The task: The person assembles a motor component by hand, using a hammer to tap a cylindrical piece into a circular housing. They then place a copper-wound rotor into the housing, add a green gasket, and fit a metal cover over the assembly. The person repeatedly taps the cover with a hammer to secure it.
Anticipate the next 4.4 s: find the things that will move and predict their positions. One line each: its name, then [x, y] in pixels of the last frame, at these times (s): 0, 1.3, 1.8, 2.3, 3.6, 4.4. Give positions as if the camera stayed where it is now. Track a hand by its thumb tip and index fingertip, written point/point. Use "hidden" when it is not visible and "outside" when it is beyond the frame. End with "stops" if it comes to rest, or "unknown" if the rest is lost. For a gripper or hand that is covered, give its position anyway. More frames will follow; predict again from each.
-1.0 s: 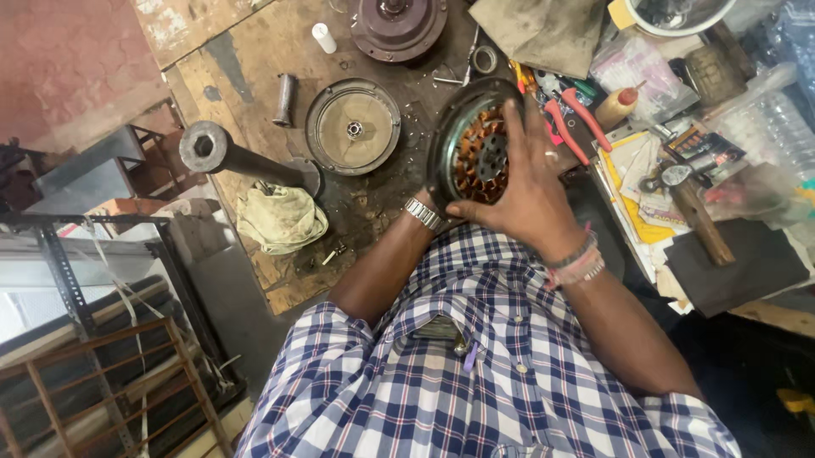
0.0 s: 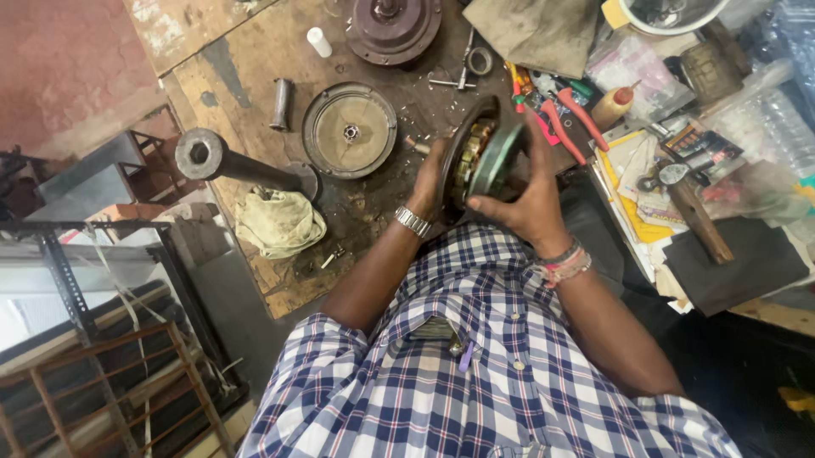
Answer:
dark motor housing with copper windings: [466, 160] [364, 194] [351, 190] stops
green metal rotor ring: [499, 163] [481, 120] [470, 106] [465, 104] [475, 92] [478, 90]
left hand: [441, 135]/[471, 144] [381, 154]/[369, 131] [475, 115]/[469, 79] [476, 98]/[473, 76] [485, 81]/[479, 68] [489, 81]/[482, 66]
right hand: [467, 204]/[535, 109] [458, 161]/[529, 80] [496, 191]/[526, 148] [504, 150]/[512, 120] outside [564, 49]/[566, 23]

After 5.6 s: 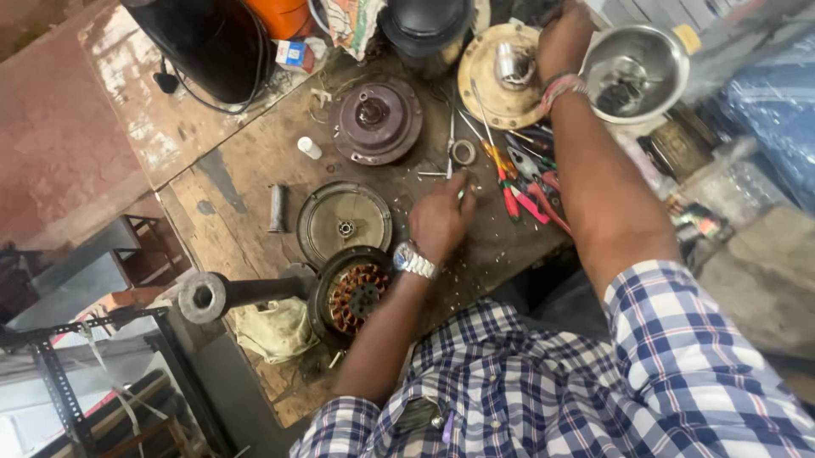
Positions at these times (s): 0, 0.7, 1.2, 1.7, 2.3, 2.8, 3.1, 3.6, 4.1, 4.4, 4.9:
green metal rotor ring: [461, 198] hidden hidden [462, 235] [466, 238] [465, 241] [465, 242] hidden hidden hidden hidden
small piece of sandpaper: hidden hidden hidden [495, 250] [457, 250] [474, 239] [483, 232] [496, 223] [461, 252] [481, 239] [483, 240]
left hand: [472, 191]/[466, 173] [458, 183]/[453, 166] [471, 187]/[463, 174] [473, 199]/[467, 176] [476, 203]/[474, 188] [486, 204]/[483, 190] [486, 200]/[483, 187] [493, 201]/[485, 195] stops
right hand: [552, 17]/[550, 14] outside [523, 110]/[535, 93] [504, 253]/[501, 243] [458, 278]/[444, 257] [460, 275]/[449, 265] [464, 269]/[456, 251] [482, 278]/[475, 266] [467, 274]/[457, 261] [481, 280]/[464, 251] [466, 288]/[457, 261]

